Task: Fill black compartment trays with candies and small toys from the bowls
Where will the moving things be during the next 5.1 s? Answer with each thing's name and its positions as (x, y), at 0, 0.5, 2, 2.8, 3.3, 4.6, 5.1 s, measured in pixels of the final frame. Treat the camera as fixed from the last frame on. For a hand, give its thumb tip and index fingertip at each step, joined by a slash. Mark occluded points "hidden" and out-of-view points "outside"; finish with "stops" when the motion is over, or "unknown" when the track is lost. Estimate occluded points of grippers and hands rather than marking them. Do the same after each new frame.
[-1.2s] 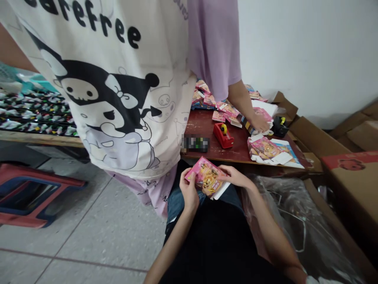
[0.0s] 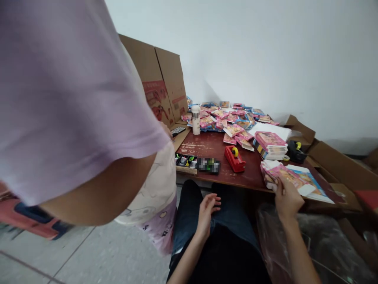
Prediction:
pink printed carton: (288, 178) (216, 209) (224, 212) (220, 220) (220, 220) (218, 215) (216, 210)
left hand: (215, 198)/(217, 194) (215, 212)/(213, 189) (216, 203)/(210, 190) (214, 199)/(214, 195) (216, 200)/(215, 204) (217, 202)/(214, 198) (213, 199)/(209, 190)
right hand: (276, 181)/(276, 175) (222, 217)/(218, 199) (230, 204)/(234, 192) (229, 204)/(228, 204) (227, 203)/(226, 205) (242, 157)/(241, 160) (243, 168)/(242, 170)

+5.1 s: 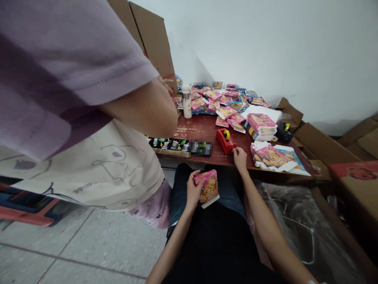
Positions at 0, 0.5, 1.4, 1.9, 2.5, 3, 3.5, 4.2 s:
pink printed carton: (208, 188) (205, 175) (213, 186) hidden hidden hidden hidden hidden
pink printed carton: (272, 155) (272, 155) (272, 155) (272, 155) (273, 157) (208, 190) (210, 186) (211, 191)
left hand: (205, 178)/(201, 171) (207, 180)/(203, 173) (194, 177)/(196, 172) (208, 179)/(210, 175) (214, 184)/(212, 172) (200, 179)/(213, 180) (206, 177)/(204, 179) (200, 177)/(203, 178)
right hand: (234, 149)/(233, 151) (221, 171)/(219, 178) (219, 181)/(213, 175) (250, 127)/(248, 125) (261, 165)/(260, 158) (214, 182)/(217, 166) (217, 180)/(218, 171) (220, 176)/(221, 180)

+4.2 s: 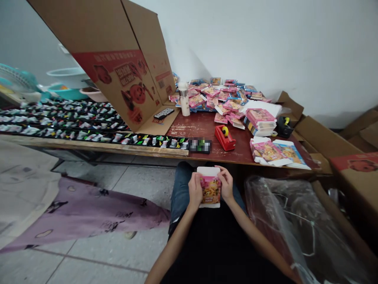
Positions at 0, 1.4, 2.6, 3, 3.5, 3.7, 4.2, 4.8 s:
pink printed carton: (210, 188) (209, 192) (207, 181) (199, 171) (196, 170) (203, 173) (211, 110) (220, 103)
left hand: (199, 175)/(202, 175) (208, 178)/(207, 179) (203, 176)/(201, 171) (203, 179)/(200, 173) (206, 183)/(205, 179) (206, 186)/(203, 180) (198, 176)/(188, 163) (207, 176)/(208, 173)
right hand: (219, 173)/(220, 176) (214, 175)/(216, 180) (233, 146)/(231, 149) (212, 173)/(212, 180) (207, 178)/(209, 186) (207, 179)/(212, 182) (217, 119)/(217, 116) (258, 153)/(256, 149)

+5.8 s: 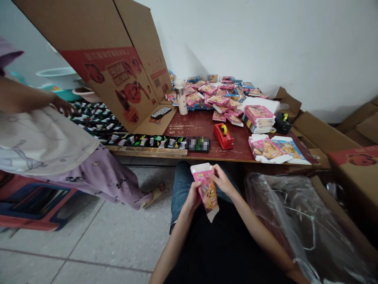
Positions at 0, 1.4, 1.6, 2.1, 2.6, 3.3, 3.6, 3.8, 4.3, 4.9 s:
pink printed carton: (206, 189) (209, 191) (210, 192) (208, 194) (208, 191) (204, 175) (202, 174) (195, 171) (191, 170) (198, 172)
left hand: (201, 181)/(208, 178) (201, 176)/(203, 174) (201, 176)/(202, 172) (203, 176)/(202, 179) (204, 176)/(204, 177) (202, 176)/(197, 168) (200, 175)/(195, 168) (196, 176)/(193, 169) (198, 180)/(199, 173) (196, 179)/(192, 173)
right hand: (209, 174)/(212, 174) (216, 175)/(215, 176) (217, 175)/(215, 173) (216, 176)/(212, 178) (214, 172)/(215, 176) (231, 137)/(228, 141) (230, 145)/(228, 148) (234, 147)/(232, 150) (202, 173)/(205, 179) (206, 175)/(212, 167)

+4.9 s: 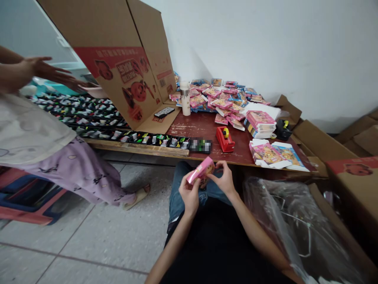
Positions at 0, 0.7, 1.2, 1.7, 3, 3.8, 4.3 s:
pink printed carton: (201, 171) (222, 121) stops
pink printed carton: (268, 152) (265, 152) (239, 154) (203, 187) (211, 189) (212, 192) (211, 188)
left hand: (198, 178)/(194, 172) (199, 175)/(199, 170) (206, 182)/(203, 166) (193, 180)/(208, 178) (199, 174)/(200, 168) (207, 176)/(205, 181) (207, 178)/(206, 174)
right hand: (207, 175)/(214, 168) (251, 150)/(254, 144) (242, 173)/(241, 161) (209, 178)/(212, 163) (218, 176)/(218, 171) (218, 176)/(216, 180) (232, 140)/(230, 141)

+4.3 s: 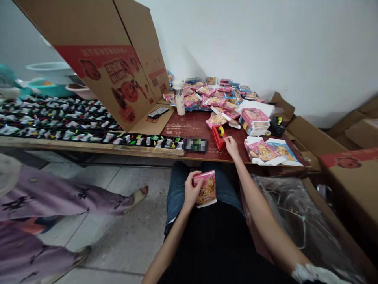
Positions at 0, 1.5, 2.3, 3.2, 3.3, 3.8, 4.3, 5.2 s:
pink printed carton: (206, 189) (203, 190) (202, 190) (202, 173) (202, 171) (215, 99) hidden hidden
pink printed carton: (263, 151) (263, 151) (263, 151) (263, 151) (263, 151) (263, 151) (260, 151) (202, 186)
left hand: (203, 178)/(201, 174) (204, 180)/(206, 177) (200, 179)/(202, 173) (199, 181)/(199, 171) (197, 181)/(199, 173) (188, 176)/(178, 165) (199, 176)/(202, 173) (199, 178)/(203, 173)
right hand: (227, 138)/(225, 139) (225, 138)/(227, 142) (226, 145)/(226, 147) (201, 174)/(204, 181) (203, 175)/(209, 177) (215, 112)/(217, 109) (251, 157)/(253, 151) (206, 181)/(207, 167)

